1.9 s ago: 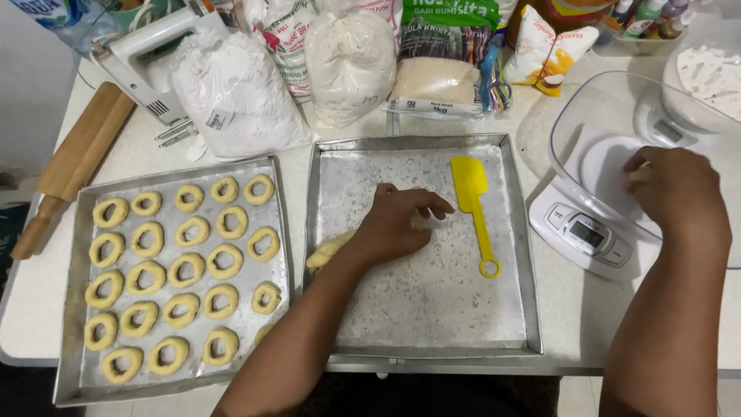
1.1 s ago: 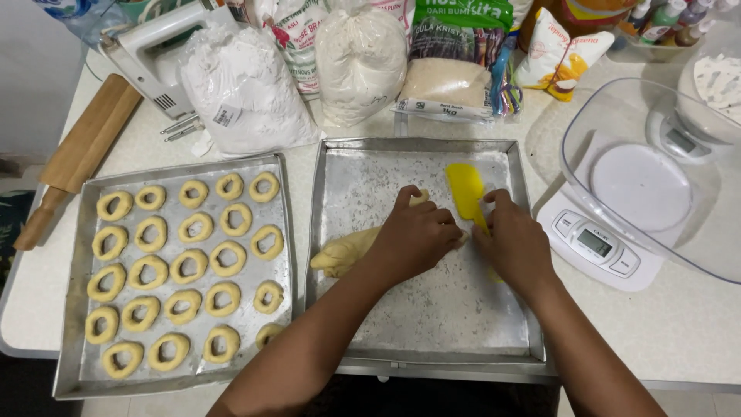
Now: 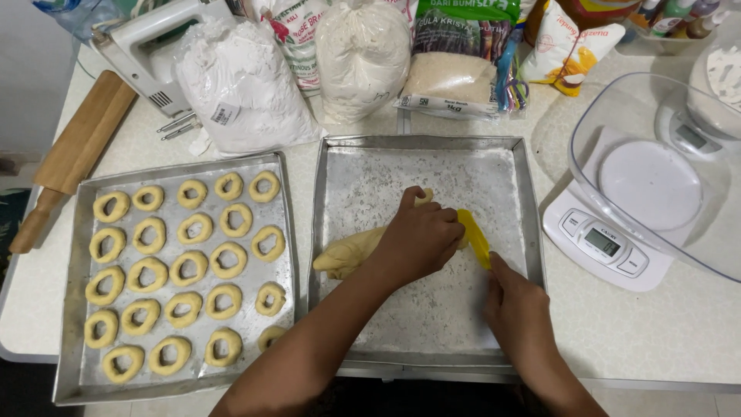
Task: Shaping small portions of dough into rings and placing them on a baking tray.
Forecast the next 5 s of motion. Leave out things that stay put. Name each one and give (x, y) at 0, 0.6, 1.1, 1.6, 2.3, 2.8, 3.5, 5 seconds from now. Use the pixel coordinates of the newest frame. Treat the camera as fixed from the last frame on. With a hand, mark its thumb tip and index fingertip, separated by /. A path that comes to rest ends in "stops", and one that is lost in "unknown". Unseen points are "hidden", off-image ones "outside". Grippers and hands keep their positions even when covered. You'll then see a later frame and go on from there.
yellow plastic spatula: (482, 249) (461, 220) (496, 219) stops
small dough portion: (462, 240) (461, 240) (471, 225) (667, 165) (672, 185) (672, 185) (671, 180) (458, 202)
left hand: (459, 236)/(444, 245) (454, 245)/(454, 244) (459, 228)/(457, 227) (457, 218)/(459, 201) (425, 195)/(425, 174) (429, 198)/(429, 181) (427, 201)/(430, 185) (452, 197)/(446, 194)
right hand: (496, 282)/(491, 254) (475, 244)/(467, 225) (496, 212)/(501, 191) (674, 160)/(681, 150) (461, 194)/(450, 177) (463, 190)/(455, 185) (644, 179)/(657, 161) (463, 189)/(459, 188)

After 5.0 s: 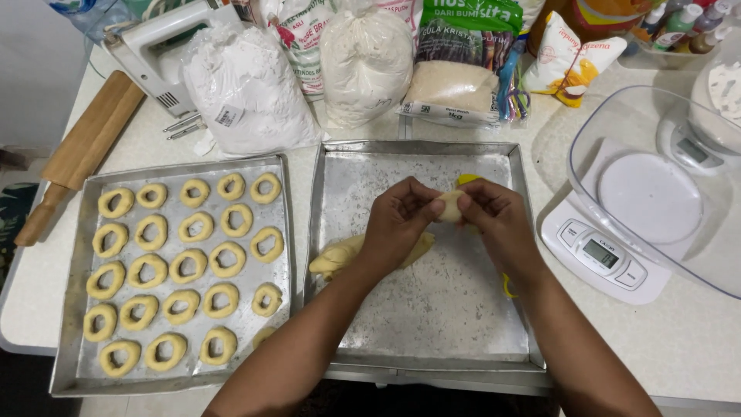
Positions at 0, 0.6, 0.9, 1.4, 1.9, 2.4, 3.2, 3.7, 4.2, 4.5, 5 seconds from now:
left hand: (446, 202)/(441, 199) (454, 210)/(450, 195) (437, 202)/(431, 199) (452, 211)/(452, 203) (448, 209)/(447, 185) (440, 205)/(440, 206) (446, 205)/(446, 196) (447, 210)/(439, 199) (451, 210)/(446, 196) (442, 203)/(434, 204) (437, 198)/(428, 202)
right hand: (458, 195)/(454, 194) (454, 207)/(449, 201) (437, 216)/(448, 175) (472, 201)/(469, 199) (441, 215)/(443, 191) (449, 212)/(448, 202) (461, 203)/(460, 194) (444, 217)/(448, 189) (446, 218)/(453, 185) (441, 220)/(448, 188) (444, 215)/(445, 190)

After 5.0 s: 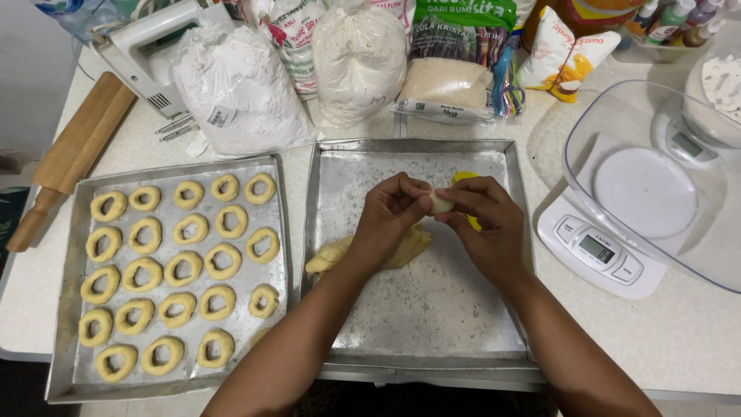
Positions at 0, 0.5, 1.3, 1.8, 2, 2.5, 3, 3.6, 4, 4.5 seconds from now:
left hand: (432, 195)/(424, 199) (451, 208)/(449, 182) (439, 201)/(439, 182) (432, 189)/(435, 183) (438, 197)/(433, 185) (449, 202)/(441, 187) (447, 198)/(437, 187) (448, 204)/(432, 181) (440, 207)/(432, 193) (435, 210)/(424, 201)
right hand: (440, 212)/(440, 187) (449, 204)/(455, 183) (446, 204)/(453, 183) (446, 202)/(454, 181) (445, 205)/(446, 182) (437, 207)/(460, 176) (442, 202)/(441, 182) (446, 203)/(455, 175) (443, 211)/(463, 175) (446, 209)/(483, 157)

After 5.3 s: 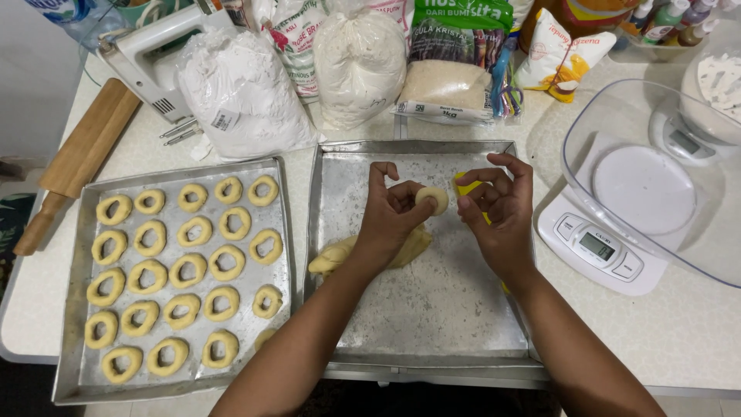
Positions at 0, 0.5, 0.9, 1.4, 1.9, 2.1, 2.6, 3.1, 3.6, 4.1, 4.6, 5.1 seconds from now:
small dough portion: (432, 200) (439, 201) (441, 198) (444, 201) (451, 199) (457, 203) (446, 192) (446, 203) (445, 208) (445, 201) (449, 216) (441, 209)
left hand: (433, 202)/(397, 179) (448, 209)/(406, 174) (441, 202)/(415, 172) (446, 201)/(448, 208) (452, 217)/(451, 209) (461, 224)/(457, 215) (439, 180)/(452, 197) (442, 204)/(430, 178) (440, 207)/(438, 189) (451, 212)/(447, 196) (455, 217)/(456, 207) (438, 202)/(438, 195)
right hand: (462, 199)/(493, 159) (434, 207)/(433, 193) (445, 199)/(435, 208) (469, 188)/(441, 210) (456, 198)/(454, 200) (462, 200)/(455, 203) (467, 187)/(451, 209) (438, 206)/(432, 184) (454, 196)/(441, 210) (463, 189)/(459, 219) (456, 193)/(441, 229) (456, 197)/(448, 231)

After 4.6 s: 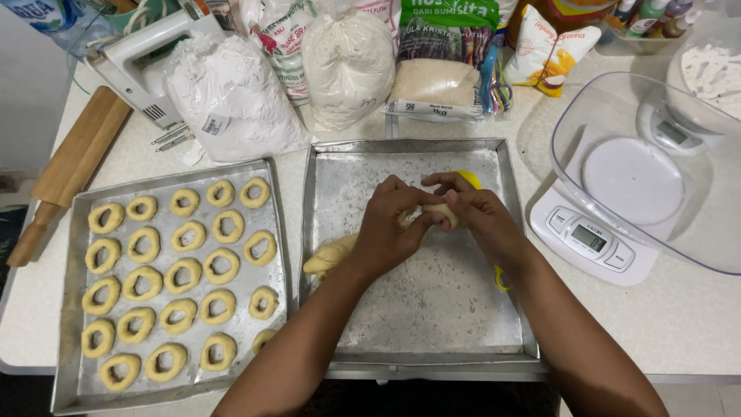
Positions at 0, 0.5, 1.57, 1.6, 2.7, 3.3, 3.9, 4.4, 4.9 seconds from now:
small dough portion: (441, 213) (432, 206) (441, 211) (441, 211) (431, 208) (443, 209) (437, 204) stops
left hand: (446, 214)/(447, 204) (430, 199)/(430, 192) (439, 199)/(451, 217) (440, 198)/(453, 216) (423, 178)/(427, 221) (428, 185)/(425, 228) (429, 183)/(436, 217) (415, 185)/(427, 199) (431, 192)/(438, 214)
right hand: (447, 190)/(433, 226) (446, 193)/(440, 228) (460, 187)/(439, 222) (462, 186)/(440, 221) (443, 201)/(427, 225) (462, 187)/(444, 214) (448, 199)/(446, 184) (445, 195)/(439, 192) (435, 201)/(432, 194)

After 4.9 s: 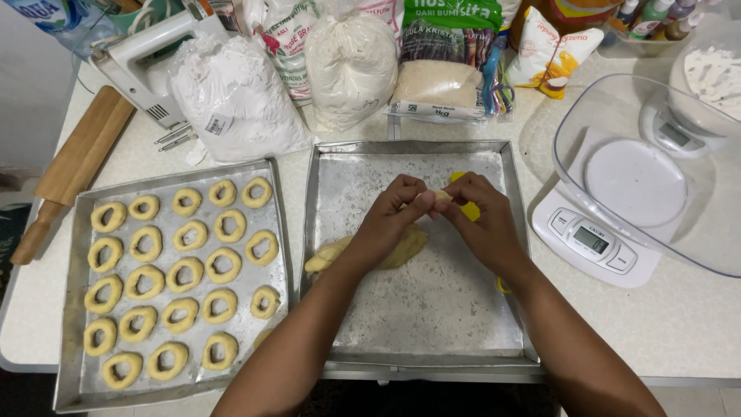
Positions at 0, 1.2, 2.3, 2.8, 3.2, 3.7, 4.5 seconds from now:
left hand: (432, 191)/(440, 213) (424, 184)/(425, 210) (447, 209)/(441, 205) (433, 199)/(432, 211) (435, 189)/(438, 216) (438, 196)/(431, 218) (432, 183)/(437, 220)
right hand: (436, 201)/(434, 194) (447, 190)/(445, 182) (442, 188)/(439, 182) (435, 193)/(432, 179) (446, 185)/(438, 182) (435, 193)/(435, 193) (441, 201)/(437, 196)

